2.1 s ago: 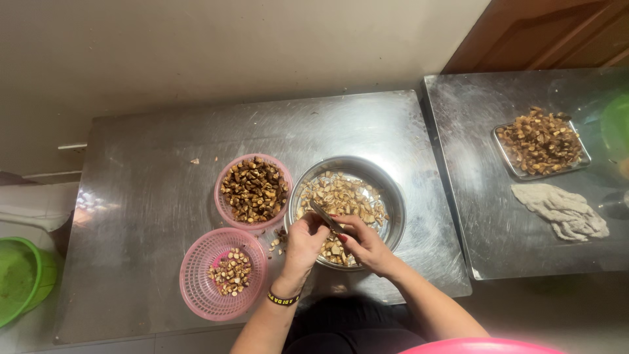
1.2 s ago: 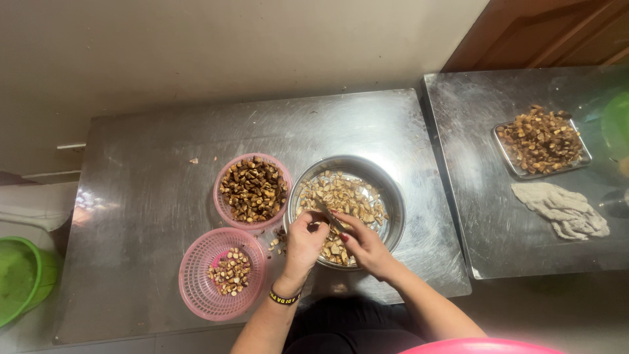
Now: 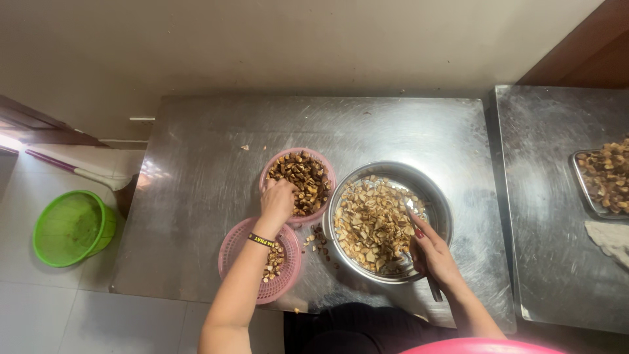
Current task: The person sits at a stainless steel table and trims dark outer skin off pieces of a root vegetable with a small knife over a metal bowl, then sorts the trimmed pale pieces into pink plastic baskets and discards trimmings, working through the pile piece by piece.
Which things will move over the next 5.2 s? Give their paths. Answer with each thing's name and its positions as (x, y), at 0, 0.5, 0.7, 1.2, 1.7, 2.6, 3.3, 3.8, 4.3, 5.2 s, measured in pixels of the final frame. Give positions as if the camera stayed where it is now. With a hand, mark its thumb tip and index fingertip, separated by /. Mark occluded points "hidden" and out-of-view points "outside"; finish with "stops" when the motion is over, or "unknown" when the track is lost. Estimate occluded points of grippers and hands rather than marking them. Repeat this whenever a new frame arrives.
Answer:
small knife: (420, 246) (382, 242) (361, 236) (364, 234) (370, 247) (363, 240) (380, 247) (365, 248) (358, 234) (356, 231)
root vegetable piece: hidden (317, 187) (339, 204) (352, 223) (354, 223) (351, 225) (352, 225) (348, 221) (346, 219) (344, 216)
left hand: (296, 184)/(301, 180) (315, 187)/(320, 179) (337, 206)/(344, 197) (354, 223)/(360, 215) (354, 223)/(358, 220) (353, 224)/(358, 221) (349, 222)/(354, 218) (349, 223)/(354, 213) (351, 223)/(343, 201) (347, 219)/(338, 196)
right hand: (413, 230)/(407, 206) (373, 236)/(367, 210) (363, 242)/(356, 214) (366, 242)/(365, 214) (366, 236)/(360, 217) (362, 244)/(359, 221) (374, 235)/(370, 215) (361, 243)/(361, 218) (353, 239)/(358, 215) (349, 234)/(356, 211)

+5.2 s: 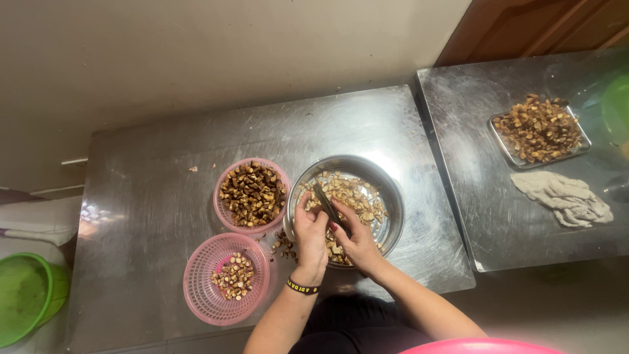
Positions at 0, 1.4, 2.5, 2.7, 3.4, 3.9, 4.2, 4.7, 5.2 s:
small knife: (338, 221) (374, 221) (351, 225) (344, 231) (345, 221) (354, 227) (364, 218) (347, 220) (369, 217)
root vegetable piece: hidden hidden (300, 199) (318, 201) (325, 209) (334, 205) (333, 204) (330, 207) (335, 204)
left hand: (326, 211)/(311, 191) (320, 202)/(321, 194) (297, 195)/(300, 186) (317, 200)/(320, 190) (331, 205)/(333, 196) (333, 205)/(336, 197) stops
right hand: (332, 226)/(333, 200) (368, 206)/(360, 188) (349, 217)/(338, 198) (342, 222)/(332, 201) (343, 230)/(339, 200) (347, 220)/(338, 201) (364, 204)/(349, 195) (345, 227)/(342, 200) (369, 204)/(354, 192)

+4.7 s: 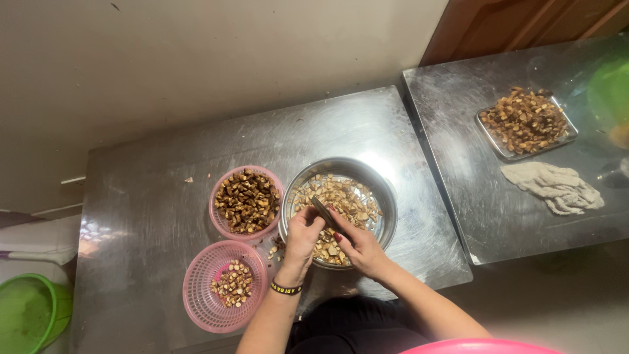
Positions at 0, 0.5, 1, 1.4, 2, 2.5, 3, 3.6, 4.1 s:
small knife: (338, 229) (361, 224) (362, 232) (340, 231) (353, 236) (357, 235) (340, 233) (354, 241) (339, 235)
right hand: (337, 236)/(333, 208) (360, 212)/(345, 199) (354, 219)/(348, 197) (340, 239)/(333, 210) (353, 222)/(334, 216) (356, 222)/(341, 208) (343, 241)/(333, 213) (355, 224)/(335, 217) (341, 244)/(331, 216)

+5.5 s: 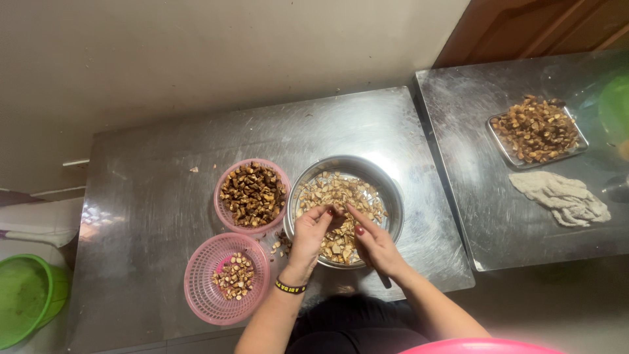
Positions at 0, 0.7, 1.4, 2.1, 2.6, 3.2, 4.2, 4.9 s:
small knife: (363, 240) (361, 243) (377, 230) (369, 222) (346, 224) (338, 217) (339, 217) (346, 222)
root vegetable piece: hidden hidden hidden (264, 189) (325, 200) (322, 208) (322, 206) (329, 202)
left hand: (331, 211)/(338, 204) (347, 217)/(352, 213) (268, 188)/(272, 185) (268, 180)/(270, 171) (325, 195)/(328, 184) (321, 201)/(325, 193) (323, 197)/(330, 188) (327, 202)/(332, 190)
right hand: (358, 228)/(349, 206) (358, 228)/(349, 212) (368, 216)/(358, 197) (364, 201)/(346, 229) (349, 216)/(336, 197) (339, 223)/(332, 197) (340, 225)/(334, 198) (340, 213)/(331, 196)

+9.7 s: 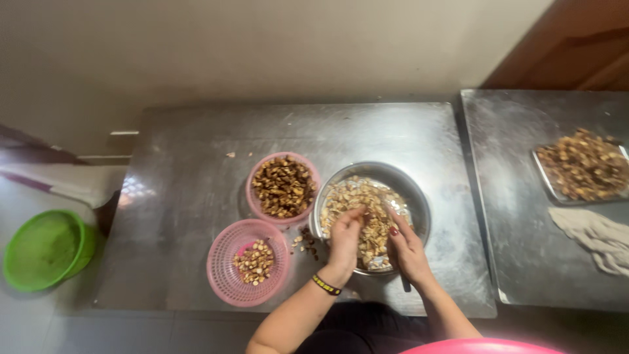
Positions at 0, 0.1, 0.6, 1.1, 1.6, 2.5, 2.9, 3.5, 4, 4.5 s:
small knife: (394, 241) (394, 241) (389, 243) (381, 243) (372, 240) (334, 258) (328, 262) (320, 252) (318, 248) (324, 249)
root vegetable piece: hidden hidden hidden (305, 187) (346, 216) (313, 247) (304, 254) (307, 250) (310, 250) (302, 251)
left hand: (360, 215)/(367, 203) (362, 222)/(375, 206) (297, 181)/(299, 176) (308, 183)/(311, 173) (345, 221)/(341, 206) (316, 245)/(325, 231) (313, 251)/(317, 233) (311, 252)/(316, 241) (312, 253)/(315, 240) (304, 252)/(306, 246)
right hand: (391, 230)/(388, 207) (391, 230)/(388, 208) (386, 231)/(382, 209) (378, 233)/(372, 210) (374, 229)/(357, 226) (339, 269)/(332, 234) (333, 277)/(327, 239) (321, 261)/(317, 238) (319, 257)/(316, 243) (325, 246)/(315, 237)

